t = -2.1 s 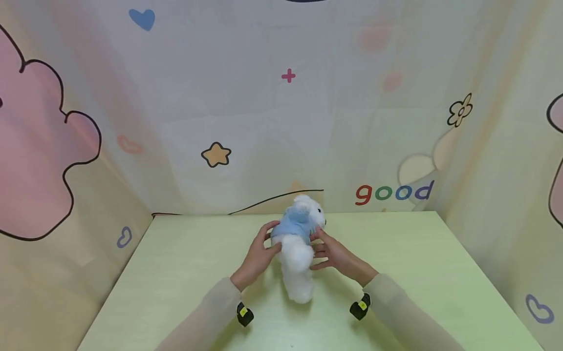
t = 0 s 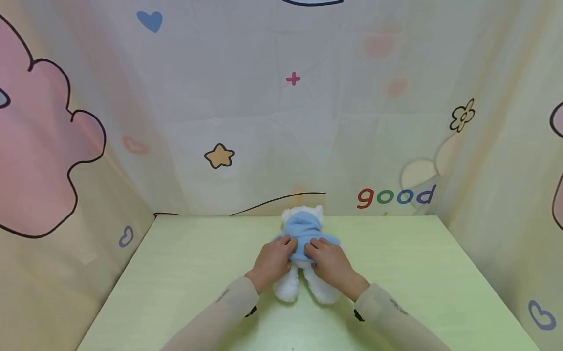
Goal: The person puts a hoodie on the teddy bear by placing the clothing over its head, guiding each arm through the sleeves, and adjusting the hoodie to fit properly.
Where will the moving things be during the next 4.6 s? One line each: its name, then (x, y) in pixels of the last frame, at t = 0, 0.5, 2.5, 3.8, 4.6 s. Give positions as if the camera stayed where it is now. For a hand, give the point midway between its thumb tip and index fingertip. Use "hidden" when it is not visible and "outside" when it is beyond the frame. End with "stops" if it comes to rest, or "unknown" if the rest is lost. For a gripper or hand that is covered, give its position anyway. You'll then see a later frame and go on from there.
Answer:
white teddy bear: (303, 253) (303, 254) (301, 253) (288, 239) (301, 244)
small blue hoodie: (303, 238) (304, 245) (300, 243) (295, 224) (303, 231)
left hand: (292, 248) (292, 261) unknown
right hand: (314, 253) (320, 265) (317, 237) (310, 230) (318, 235)

